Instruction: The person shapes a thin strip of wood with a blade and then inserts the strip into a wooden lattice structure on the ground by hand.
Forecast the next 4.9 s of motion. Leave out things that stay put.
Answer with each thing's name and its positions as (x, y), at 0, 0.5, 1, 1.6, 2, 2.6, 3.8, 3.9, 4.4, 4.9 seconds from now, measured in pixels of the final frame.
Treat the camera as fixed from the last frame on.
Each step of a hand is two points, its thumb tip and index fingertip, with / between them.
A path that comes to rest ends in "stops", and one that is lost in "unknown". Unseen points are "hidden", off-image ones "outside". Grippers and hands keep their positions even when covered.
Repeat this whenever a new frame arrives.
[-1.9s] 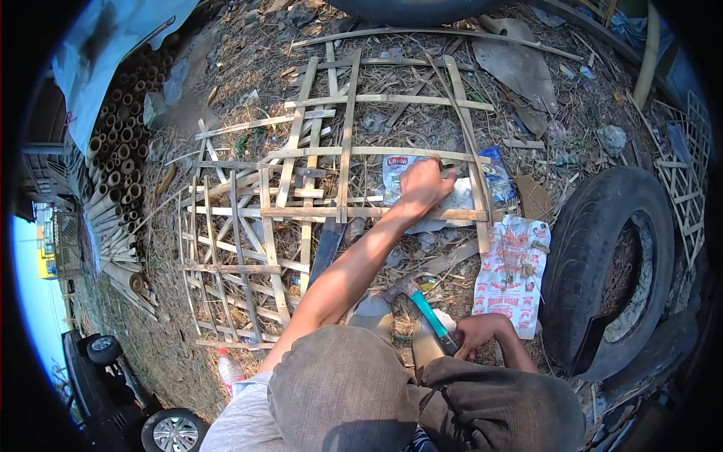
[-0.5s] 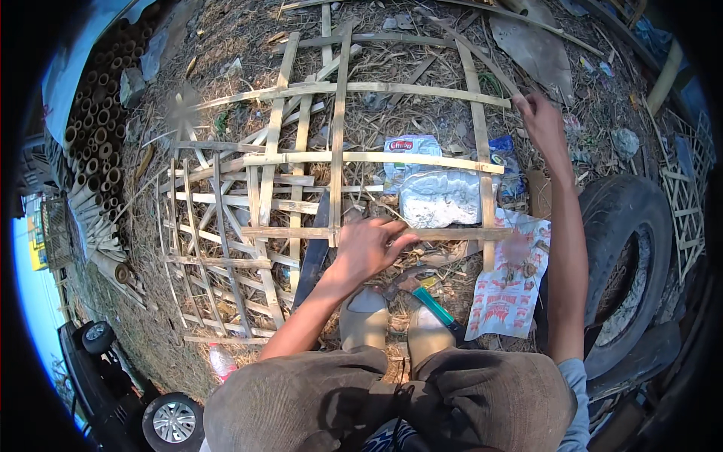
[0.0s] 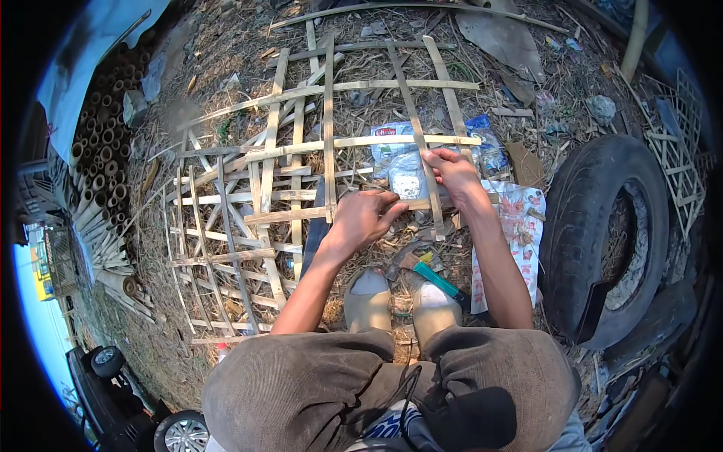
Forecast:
thin bamboo strip: (419, 136) (410, 133) (409, 134) (413, 123) (413, 120) (431, 109) (418, 90) (417, 90) (421, 108) (418, 93)
bamboo lattice frame: (364, 130) (360, 132) (359, 133) (365, 121) (365, 119) (379, 109) stops
left hand: (407, 206)/(397, 202) (422, 194)/(408, 192) (421, 190)/(408, 194) (431, 174)/(411, 166) (427, 175)/(409, 164) (429, 180)/(412, 164) (426, 171)/(433, 147) (427, 170)/(433, 147) (432, 170)/(433, 142) (432, 172)/(433, 146)
right hand: (426, 152)/(421, 159) (411, 147)/(413, 149) (434, 179)/(442, 175) (446, 189)/(458, 174) (447, 176)/(461, 161) (471, 137)/(480, 141) (467, 132)/(477, 129) stops

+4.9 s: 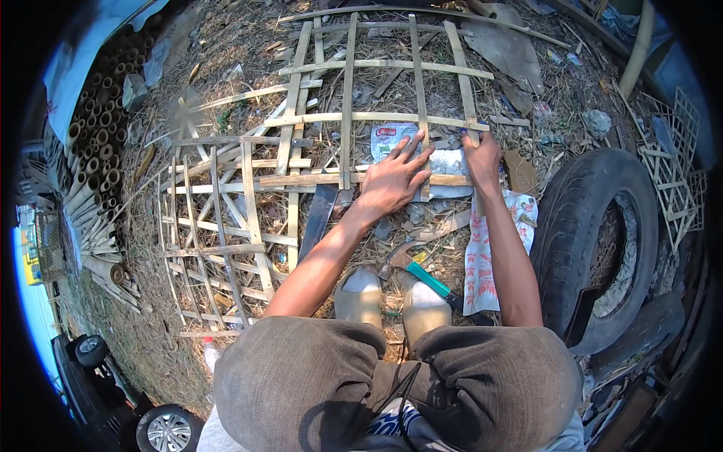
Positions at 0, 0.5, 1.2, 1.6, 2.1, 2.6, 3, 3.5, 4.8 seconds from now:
thin bamboo strip: (420, 96) (420, 98) (422, 118) (423, 121) (421, 126) (422, 128) (422, 134) (424, 144) (424, 140)
bamboo lattice frame: (382, 106) (377, 107) (408, 119) (397, 116) (379, 116) (380, 117) (377, 117) (377, 117) (374, 133)
small nail: hidden hidden hidden hidden hidden (495, 249) (494, 249) (495, 251) (431, 174)
left hand: (429, 174)/(431, 148) (430, 173)/(434, 146) (418, 170)/(423, 145) (422, 172)/(428, 146) (423, 175)/(429, 147) (426, 185)/(431, 146) (431, 186)/(433, 146) (431, 187)/(432, 146) (430, 203)/(432, 146)
right hand: (465, 136)/(474, 135) (466, 133)/(477, 135) (497, 257)/(497, 257) (497, 256)/(502, 253) (502, 255)/(502, 252) (498, 253)/(502, 253) (496, 255)/(500, 251) (495, 255)/(496, 260) (435, 177)/(435, 173)

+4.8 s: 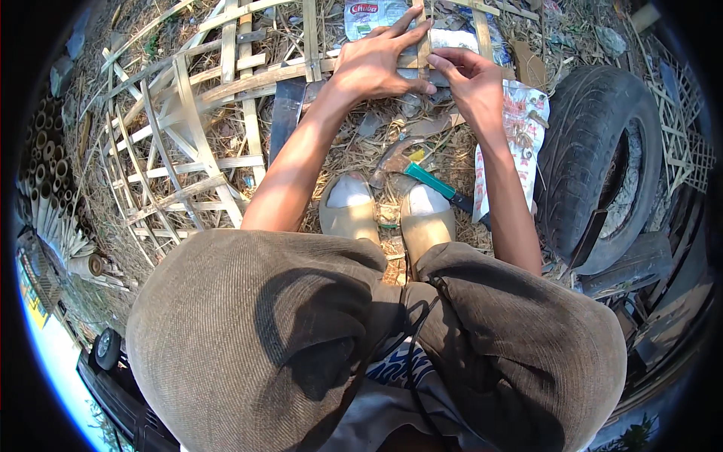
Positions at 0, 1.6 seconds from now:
small nail: (429, 58) (415, 39)
left hand: (430, 92)/(430, 24) (408, 45)/(412, 26)
right hand: (435, 62)/(435, 57) (427, 65)/(420, 42)

